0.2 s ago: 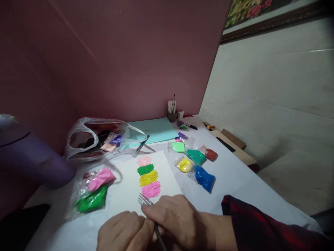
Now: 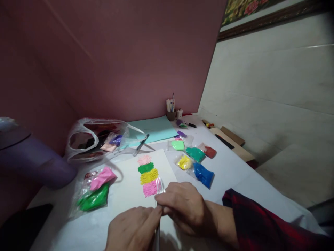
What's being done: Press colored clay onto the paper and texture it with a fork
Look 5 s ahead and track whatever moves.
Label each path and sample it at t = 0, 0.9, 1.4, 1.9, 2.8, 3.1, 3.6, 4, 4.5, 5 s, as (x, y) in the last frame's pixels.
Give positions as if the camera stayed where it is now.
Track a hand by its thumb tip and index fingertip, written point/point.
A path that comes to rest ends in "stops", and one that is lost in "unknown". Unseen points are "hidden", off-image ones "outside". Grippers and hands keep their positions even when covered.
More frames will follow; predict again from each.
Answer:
metal fork: (158, 218) (188, 171) (184, 168) (180, 174) (178, 172) (178, 172) (177, 172) (177, 170) stops
right hand: (166, 215)/(154, 206) (169, 168)/(178, 188) (166, 165)/(172, 186) (159, 173)/(168, 196) (161, 172)/(169, 196) (160, 172)/(168, 195) (161, 173)/(170, 195) (163, 170)/(170, 194) (165, 169)/(171, 191) (163, 170)/(170, 195)

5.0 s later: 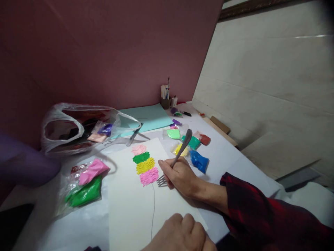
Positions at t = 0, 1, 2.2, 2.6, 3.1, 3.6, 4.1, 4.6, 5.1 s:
metal fork: (177, 158) (186, 152) (170, 192) (90, 198) (107, 172) (107, 173) (109, 175) stops
left hand: (197, 232)/(198, 246) (199, 231)/(198, 246) (176, 224)/(187, 214) (141, 185)/(150, 184) (130, 167)/(131, 189) (131, 166)/(128, 192) (137, 167)/(135, 189) stops
right hand: (160, 160)/(168, 183) (169, 147)/(172, 167) (162, 185)/(157, 188) (156, 180)/(155, 186) (160, 157)/(157, 168) stops

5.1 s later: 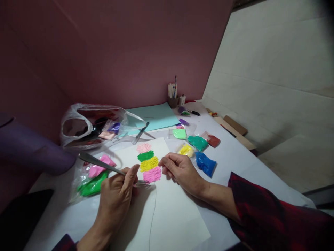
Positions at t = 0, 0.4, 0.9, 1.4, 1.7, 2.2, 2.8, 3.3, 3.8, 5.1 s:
metal fork: (115, 169) (114, 169) (113, 168) (106, 171) (111, 173) (112, 173) (113, 172) (114, 172) (88, 191) (104, 176)
left hand: (139, 166)/(137, 188) (137, 165)/(136, 187) (135, 165)/(134, 187) (131, 166)/(130, 188) (138, 168)/(135, 191) (140, 169)/(137, 190) (140, 169)/(138, 191) (139, 170)/(136, 190) (125, 170)/(130, 181) (113, 160)/(114, 154)
right hand: (162, 157)/(160, 167) (162, 157)/(160, 167) (162, 158)/(160, 167) (162, 158)/(161, 167) (162, 158)/(160, 167) (162, 158)/(160, 168) (162, 158)/(160, 168) (161, 158)/(160, 168) (166, 153)/(164, 162) (174, 152)/(169, 163)

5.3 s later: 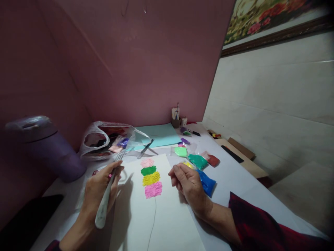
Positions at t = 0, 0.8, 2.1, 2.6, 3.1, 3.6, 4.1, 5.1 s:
metal fork: (111, 183) (111, 181) (124, 179) (124, 179) (127, 178) (123, 179) (123, 179) (124, 183)
left hand: (120, 169)/(121, 163) (112, 168)/(111, 163) (122, 179)/(129, 176) (123, 178)/(129, 177) (126, 178)/(130, 177) (121, 181)/(126, 173) (121, 183)/(126, 173) (127, 176)/(129, 171)
right hand: (174, 165)/(170, 177) (172, 166)/(169, 177) (173, 168)/(172, 176) (171, 173)/(168, 170) (176, 173)/(170, 169) (175, 170)/(170, 171) (176, 172)/(172, 174) (176, 171)/(172, 174)

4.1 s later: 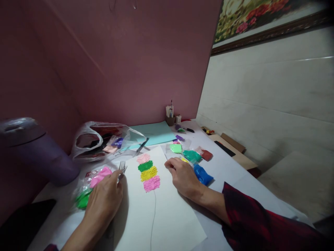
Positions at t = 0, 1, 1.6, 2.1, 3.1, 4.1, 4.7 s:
metal fork: (118, 178) (120, 183) (131, 202) (124, 189) (114, 175) stops
left hand: (117, 183)/(122, 173) (123, 175)/(125, 171) (145, 187)/(142, 189) (152, 194)/(156, 188) (131, 176)/(134, 183) stops
right hand: (172, 168)/(167, 170) (172, 168)/(168, 170) (164, 171)/(160, 159) (158, 188)/(151, 187) (157, 174)/(157, 181) stops

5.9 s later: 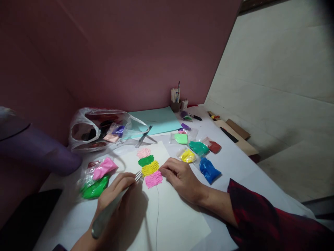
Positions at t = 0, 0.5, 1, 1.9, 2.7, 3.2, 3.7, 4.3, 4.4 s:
metal fork: (121, 197) (124, 204) (129, 204) (133, 206) (133, 206) (135, 206) stops
left hand: (130, 186)/(136, 187) (131, 189)/(138, 187) (130, 192)/(142, 192) (134, 194)/(143, 195) (135, 196)/(141, 195) (135, 193)/(145, 191) (136, 193)/(145, 190) stops

